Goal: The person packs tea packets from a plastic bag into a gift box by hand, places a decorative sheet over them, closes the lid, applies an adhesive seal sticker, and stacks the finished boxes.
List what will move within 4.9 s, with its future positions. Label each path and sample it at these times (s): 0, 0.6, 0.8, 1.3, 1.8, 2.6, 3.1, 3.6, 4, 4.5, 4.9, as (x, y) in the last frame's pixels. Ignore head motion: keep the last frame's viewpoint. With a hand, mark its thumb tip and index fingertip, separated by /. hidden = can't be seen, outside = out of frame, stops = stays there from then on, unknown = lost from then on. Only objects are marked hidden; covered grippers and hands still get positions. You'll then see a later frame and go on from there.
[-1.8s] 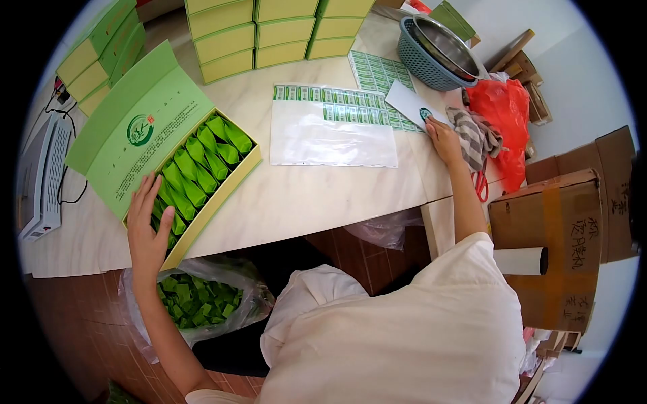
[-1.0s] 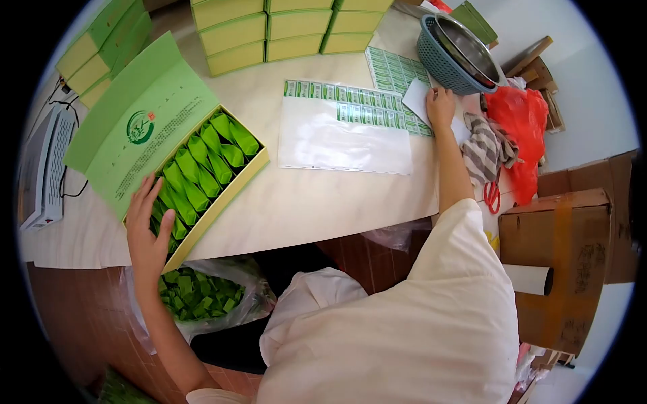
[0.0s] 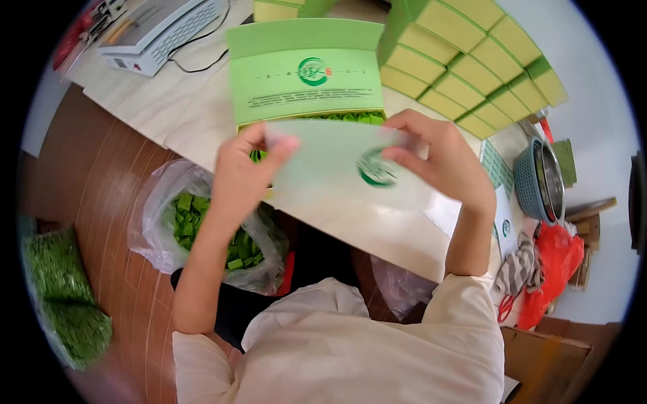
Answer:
green gift box with hinged lid: (311, 116) (311, 116) (311, 116) (320, 142) (311, 149) (294, 170) (323, 121) (299, 158) (306, 158) (306, 157) (301, 158)
translucent decorative sheet with green logo: (344, 167) (321, 146) (322, 145) (320, 166) hidden hidden hidden hidden hidden hidden hidden
left hand: (300, 145)/(291, 142) (257, 136)/(238, 140) (247, 130)/(228, 118) (192, 92)/(225, 79) (292, 195)/(287, 142) (215, 180)/(237, 172) (218, 214)/(213, 187) (275, 219)/(251, 185) (275, 213)/(251, 184) (275, 212)/(249, 185) (272, 212)/(246, 186)
right hand: (390, 151)/(393, 134) (380, 120)/(390, 121) (377, 117)/(387, 116) (422, 86)/(393, 87) (378, 117)/(371, 117) (288, 244)/(290, 203) (361, 171)/(404, 132) (411, 153)/(402, 149) (452, 178)/(459, 169) (454, 173)/(461, 167) (456, 173)/(458, 169)

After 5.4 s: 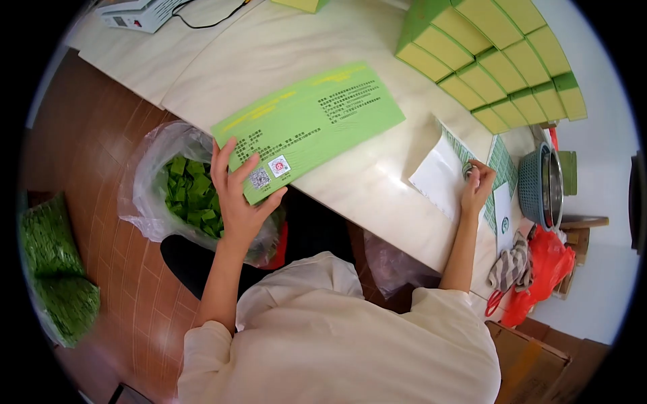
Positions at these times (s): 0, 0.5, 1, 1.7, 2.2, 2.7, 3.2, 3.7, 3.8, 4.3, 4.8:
small green and white seal sticker: (468, 171) (465, 171) (457, 164) (304, 153) (302, 158) (301, 158) (300, 156) (299, 158) (299, 159) (303, 155) (307, 152)
left hand: (282, 186)/(254, 155) (281, 186)/(254, 156) (281, 189)/(254, 157) (280, 190)/(278, 173) (279, 188)/(278, 172) (284, 189)/(282, 169) (291, 199)/(289, 165) (285, 192)/(284, 153) (284, 194)/(287, 155) (331, 194)/(328, 139) (231, 121)/(235, 104)
right hand: (472, 168)/(475, 166) (473, 170)/(470, 163) (462, 146)/(464, 143) (307, 140)/(313, 141) (305, 147)/(311, 144) (305, 144)/(311, 143) (306, 145)/(312, 142) (306, 144)/(313, 142) (306, 144)/(314, 141) (363, 119)/(368, 104) (308, 226)/(316, 206)

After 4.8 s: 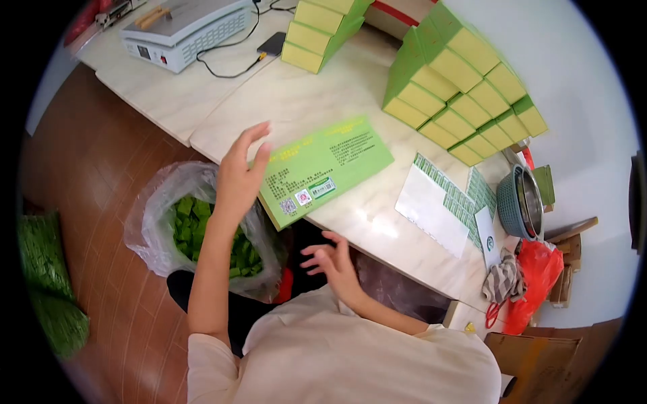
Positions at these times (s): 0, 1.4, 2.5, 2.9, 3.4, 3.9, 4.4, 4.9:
green gift box with hinged lid: (321, 170) outside outside stops
green gift box with hinged lid: (460, 37) (460, 37) (446, 22) (336, 145) (306, 160) (314, 176) (325, 174) (311, 160)
left hand: (270, 158)/(271, 145) (285, 161)/(284, 145) (282, 157)/(274, 138) (300, 186)/(296, 163) (222, 161)/(220, 148) (246, 143)/(253, 145) (259, 167)/(257, 141) (243, 104)/(247, 121)
right hand: (325, 247)/(328, 233) outside (437, 39)/(464, 23) (334, 180)/(364, 137) (375, 163)/(394, 147) (379, 177)/(385, 178) (417, 154)/(409, 142) (383, 168)/(379, 148)

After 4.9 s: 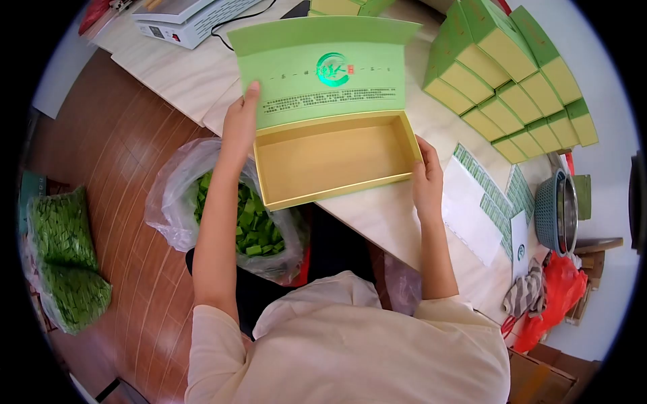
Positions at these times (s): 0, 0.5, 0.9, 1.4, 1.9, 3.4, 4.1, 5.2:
bunch of green tea packets: hidden hidden hidden hidden hidden (246, 259) (242, 256) (222, 249)
left hand: (255, 83)/(263, 100) (195, 176)/(204, 164) (206, 296)/(207, 289) (227, 253)/(217, 251) (231, 276)/(215, 275) (236, 246)/(239, 253) (235, 244)/(240, 252) (227, 246)/(207, 233)
right hand: (418, 161)/(415, 137) (416, 164)/(422, 145) (242, 243)/(235, 238) (250, 257)/(247, 241) (242, 257)/(243, 250) (247, 211)/(249, 191) (243, 250)/(243, 247) (220, 229)/(218, 217)

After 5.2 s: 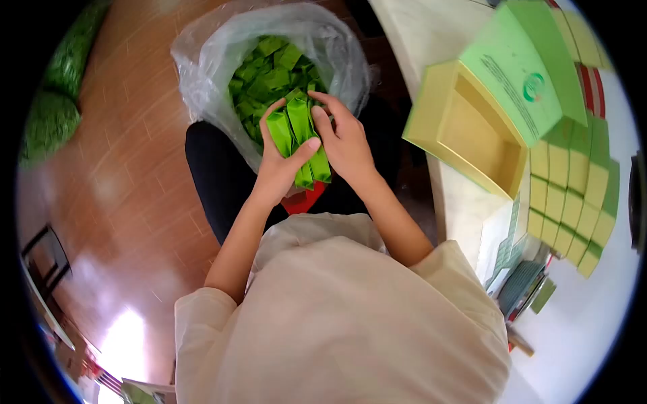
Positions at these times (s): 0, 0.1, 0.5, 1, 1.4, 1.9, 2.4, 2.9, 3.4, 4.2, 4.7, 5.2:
bunch of green tea packets: (300, 138) (325, 144) (504, 128) (498, 131) (476, 140) (460, 136) (460, 120) (471, 121) stops
bunch of green tea packets: hidden hidden hidden hidden hidden hidden hidden hidden hidden (272, 105) (281, 154) (272, 149)
left hand: (316, 139)/(283, 104) (354, 157)/(308, 89) (534, 144)/(518, 74) (522, 120)/(507, 78) (496, 102)/(472, 87) (470, 97)/(484, 73) (452, 131)/(451, 78) (333, 102)/(323, 83) (226, 144)/(210, 149) (231, 126)/(231, 125) (228, 108)/(235, 100) (262, 143)/(283, 138)
right hand: (316, 113)/(316, 95) (352, 126)/(352, 86) (531, 114)/(520, 90) (526, 114)/(520, 93) (500, 106)/(487, 99) (474, 106)/(483, 108) (478, 101)/(474, 101) (491, 109)/(484, 94) (248, 113)/(259, 101) (279, 109)/(284, 105) (290, 140)/(290, 140) (277, 131)/(277, 127)

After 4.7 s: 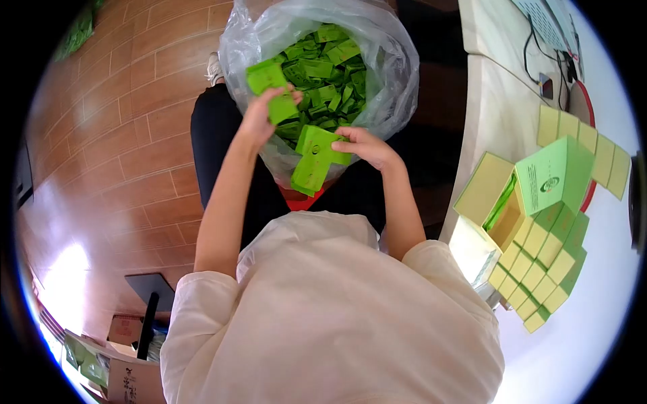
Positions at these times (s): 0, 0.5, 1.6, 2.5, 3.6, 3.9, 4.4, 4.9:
bunch of green tea packets: (317, 157) (316, 152) (269, 136) (299, 142) (301, 162) (300, 168) (514, 222) (524, 231)
left hand: (281, 88)/(287, 81) (313, 145)/(326, 143) (273, 122)/(261, 123) (314, 131)/(277, 114) (332, 160)/(264, 127) (330, 170)/(248, 142) (515, 255)/(525, 156) (541, 235)/(545, 202)
right hand: (332, 147)/(330, 145) (329, 137)/(328, 132) (296, 135)/(299, 123) (332, 183)/(338, 176) (346, 193)/(348, 196) (338, 191)/(341, 195) (500, 250)/(535, 216) (538, 233)/(544, 214)

